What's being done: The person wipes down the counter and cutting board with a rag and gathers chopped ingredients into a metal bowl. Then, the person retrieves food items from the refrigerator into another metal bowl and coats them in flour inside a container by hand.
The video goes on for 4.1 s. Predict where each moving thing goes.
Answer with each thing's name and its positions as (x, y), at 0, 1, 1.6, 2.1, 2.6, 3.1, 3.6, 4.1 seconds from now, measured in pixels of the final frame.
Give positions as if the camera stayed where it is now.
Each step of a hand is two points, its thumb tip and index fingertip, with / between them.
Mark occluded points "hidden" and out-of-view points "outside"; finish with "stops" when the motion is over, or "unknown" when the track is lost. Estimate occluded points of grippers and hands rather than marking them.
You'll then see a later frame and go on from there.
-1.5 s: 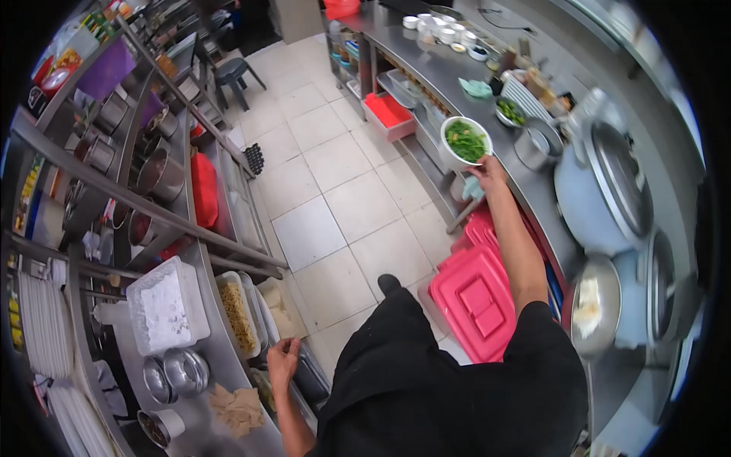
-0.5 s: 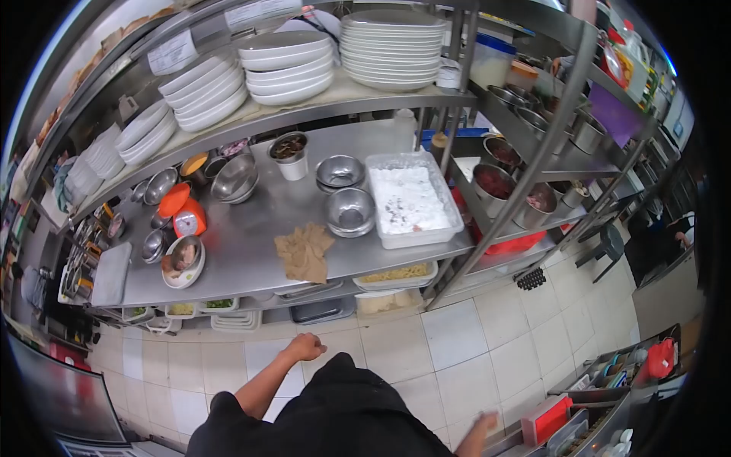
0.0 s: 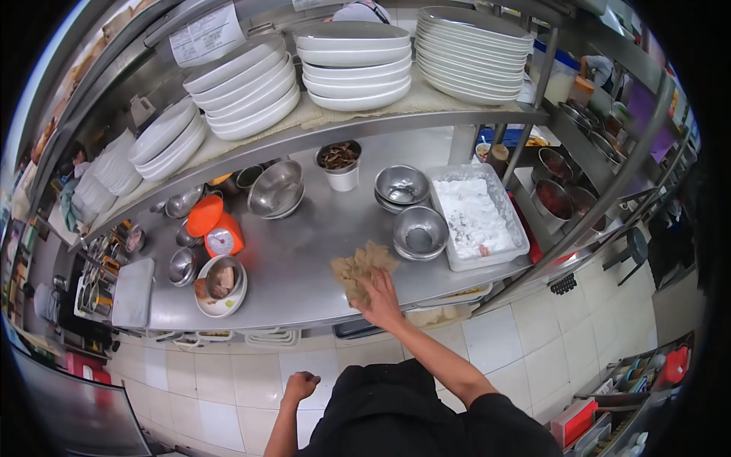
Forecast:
brown rag: (363, 270) (361, 268) (357, 259) (349, 242) (273, 242) (222, 322) (164, 266) (128, 313)
left hand: (319, 378)/(314, 378) (330, 364)/(326, 367) (316, 358)/(312, 361) (297, 382)/(295, 386) (260, 402)/(261, 406) (189, 402)/(192, 405) (165, 380)/(168, 384) (145, 386)/(149, 390)
right hand: (357, 301)/(361, 278) (349, 278)/(351, 263) (344, 261)/(350, 252) (333, 238)/(342, 231) (253, 252)/(258, 240) (206, 325)/(204, 313) (153, 263)/(156, 255) (122, 312)/(120, 305)

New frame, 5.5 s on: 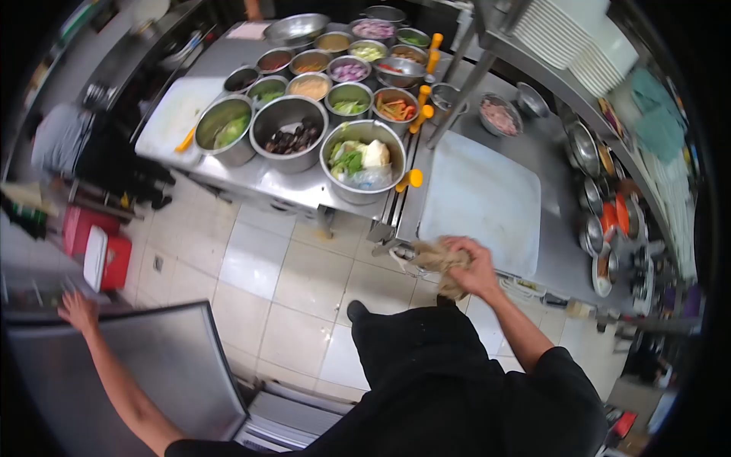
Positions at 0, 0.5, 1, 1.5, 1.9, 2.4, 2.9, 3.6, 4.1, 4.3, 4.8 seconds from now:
brown rag: (443, 263) (495, 217) (504, 221) stops
steel refrigerator door: (131, 375) (189, 341) (245, 367) (107, 169) stops
small metal bowl: (592, 235) (592, 235) (593, 231) (593, 230) (561, 176) (316, 106) (277, 104) (302, 93) (243, 94) (225, 103) (142, 159)
metal mixing bowl: (399, 71) (399, 71) (399, 71) (399, 71) (399, 71) (399, 71) (399, 66) (399, 73) (411, 27) (379, 31) (218, 33)
heap of chopped bell peppers: (391, 67) (391, 67) (391, 67) (391, 67) (391, 67) (391, 67) (393, 67) (395, 75) (407, 28) (375, 33) (219, 35)
left hand: (85, 301)/(75, 292) (102, 305)/(91, 308) (211, 335)/(197, 336) (331, 285)/(316, 293) (474, 175)/(463, 190) (287, 109)/(292, 100) (249, 110)/(254, 102) (275, 98)/(280, 91) (220, 106)/(224, 98) (200, 116)/(204, 108) (130, 177)/(130, 173)
right hand: (454, 266)/(453, 254) (498, 216)/(509, 201) (586, 236)/(592, 234) (591, 240)/(594, 241) (571, 200)/(574, 192) (412, 54)/(412, 53) (395, 79)/(405, 71) (418, 67)/(423, 64) (435, 27)/(439, 32) (403, 28)/(407, 33) (232, 22)/(235, 22)

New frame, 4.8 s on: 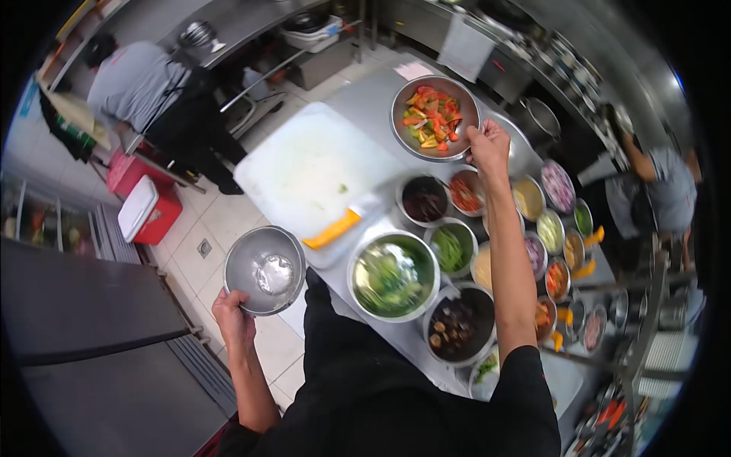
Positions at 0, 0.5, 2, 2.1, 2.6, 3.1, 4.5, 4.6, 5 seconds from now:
small metal bowl: (265, 270) (178, 191) (383, 144) (466, 188) (573, 417) (599, 430) (612, 407) stops
metal mixing bowl: (435, 118) (324, 44) (500, 204) (543, 290) outside outside (502, 255) (505, 251) (520, 256)
heap of chopped bell peppers: (432, 118) (310, 70) hidden hidden hidden hidden hidden hidden hidden
left hand: (244, 294)/(241, 282) (179, 244)/(177, 238) (342, 153)/(348, 146) (424, 184)/(429, 177) (564, 397)/(561, 397) (594, 430)/(592, 428) (484, 248)/(484, 246) (486, 243)/(487, 242) (502, 246)/(503, 245)
right hand: (469, 127)/(475, 134) (333, 50)/(336, 48) (514, 233)/(517, 230) (544, 319)/(549, 315) outside outside (551, 280)/(553, 270) (553, 280)/(556, 270) (571, 268)/(571, 259)

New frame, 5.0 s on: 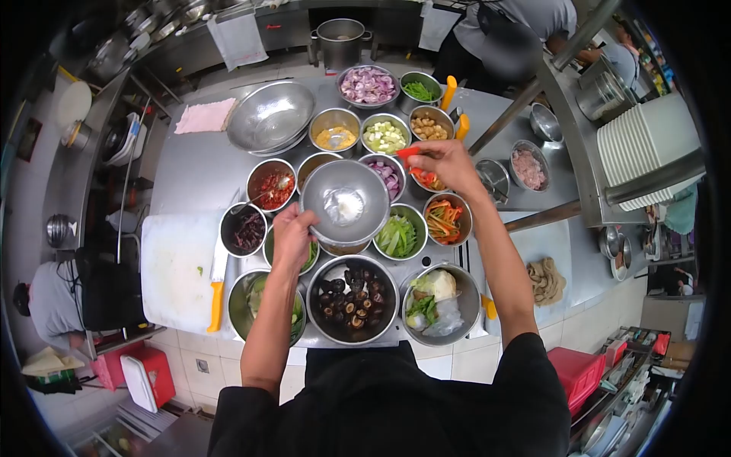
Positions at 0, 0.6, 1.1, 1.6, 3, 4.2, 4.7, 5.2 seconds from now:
metal mixing bowl: (345, 202) (348, 206) (305, 209) (307, 213) (318, 198) (330, 188) (329, 179) (340, 173)
handful of bell pepper pieces: (408, 152) (348, 216) (305, 219) (307, 220) (317, 206) (331, 196) (328, 187) (340, 187)
handful of red onion pieces: hidden hidden hidden hidden (368, 176) (328, 193) (326, 185) (338, 180)
handful of pale scallion pieces: hidden hidden hidden hidden hidden hidden (375, 133) (343, 171)
left hand: (314, 216)/(312, 215) (319, 219)/(317, 217) (280, 226)/(277, 226) (282, 231)/(279, 232) (296, 214)/(296, 211) (306, 207)/(308, 199) (307, 196)/(307, 191) (319, 191)/(318, 182)
right hand: (410, 162)/(406, 152) (389, 167)/(376, 153) (406, 167)/(400, 155) (377, 197)/(375, 179) (376, 188)/(370, 176) (378, 140)/(372, 133) (380, 135)/(373, 132) (354, 161)/(346, 147)

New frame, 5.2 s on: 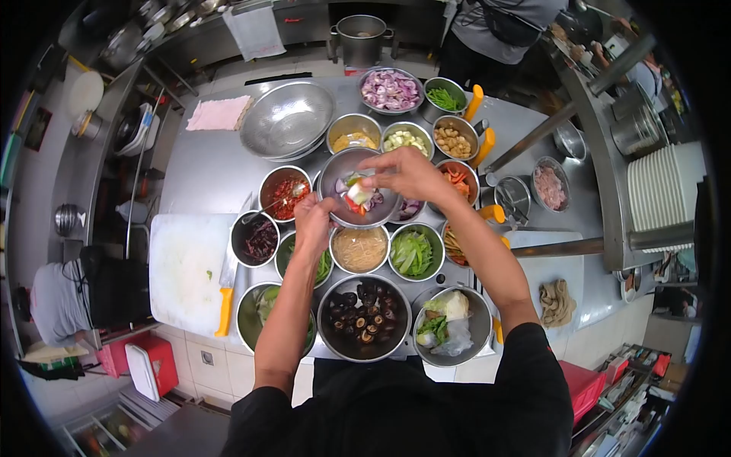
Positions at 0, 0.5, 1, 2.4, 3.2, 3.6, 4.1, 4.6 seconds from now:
metal mixing bowl: (359, 187) (364, 193) (370, 189) (272, 224) (194, 281) stops
handful of bell pepper pieces: (358, 202) (364, 195) (369, 191) (270, 222) (193, 279) (187, 283) (188, 288) (192, 286)
handful of red onion pieces: (356, 195) (361, 199) (365, 195) (268, 230) (196, 287) stops
handful of pale scallion pieces: (362, 190) (364, 212) (369, 209) (280, 243) (206, 294) stops
pinch of golden garlic cloves: hidden hidden (441, 135) (263, 217) (188, 279) stops
pinch of dried red chilies: hidden hidden hidden hidden hidden hidden (244, 238) (222, 242)
left hand: (335, 206)/(335, 197) (339, 209)/(338, 206) (346, 205)/(345, 202) (252, 248)/(251, 244) (191, 308)/(188, 303) stops
right hand: (374, 179)/(367, 163) (440, 140)/(437, 134) (443, 143)/(444, 138) (310, 189)/(305, 180) (256, 240)/(249, 234) (261, 240)/(255, 239) (250, 238)/(244, 235) (228, 242)/(226, 236)

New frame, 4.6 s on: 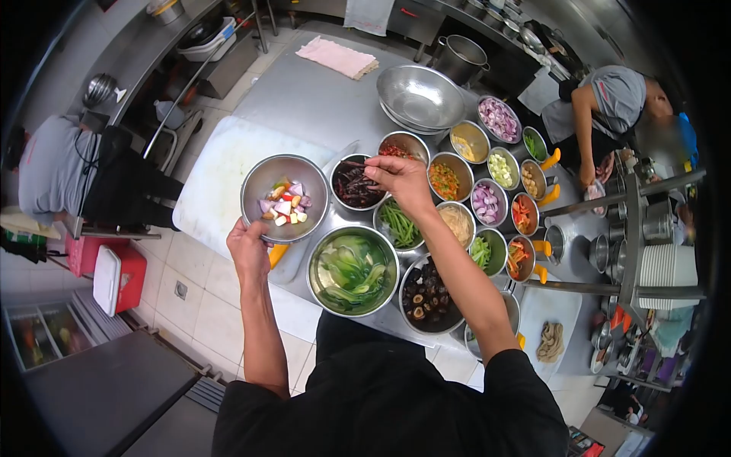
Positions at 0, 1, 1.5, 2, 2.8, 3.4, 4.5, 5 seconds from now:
metal mixing bowl: (284, 198) (433, 243) (322, 226) (456, 267) (541, 424) outside outside outside
handful of bell pepper pieces: (283, 198) (432, 240) (324, 221) (460, 259) (542, 424) outside outside outside
handful of red onion pieces: (282, 205) (428, 248) (320, 230) (451, 268) (540, 423) outside outside outside
handful of pale scallion pieces: (292, 217) (433, 264) (331, 246) (450, 285) (535, 428) outside outside outside
pinch of golden garlic cloves: (278, 192) (303, 207) (317, 216) (457, 252) (545, 421) outside outside outside
pinch of dried red chilies: (360, 167) (454, 244) (343, 218) (473, 268) (540, 430) outside outside outside
left hand: (264, 224)/(262, 217) (406, 261)/(406, 256) (299, 254)/(297, 239) (424, 277)/(425, 265) (539, 419)/(542, 416) (525, 455)/(525, 456) outside outside
right hand: (371, 169)/(367, 163) (455, 237)/(453, 227) (399, 189)/(395, 179) (535, 289)/(538, 283) outside unknown

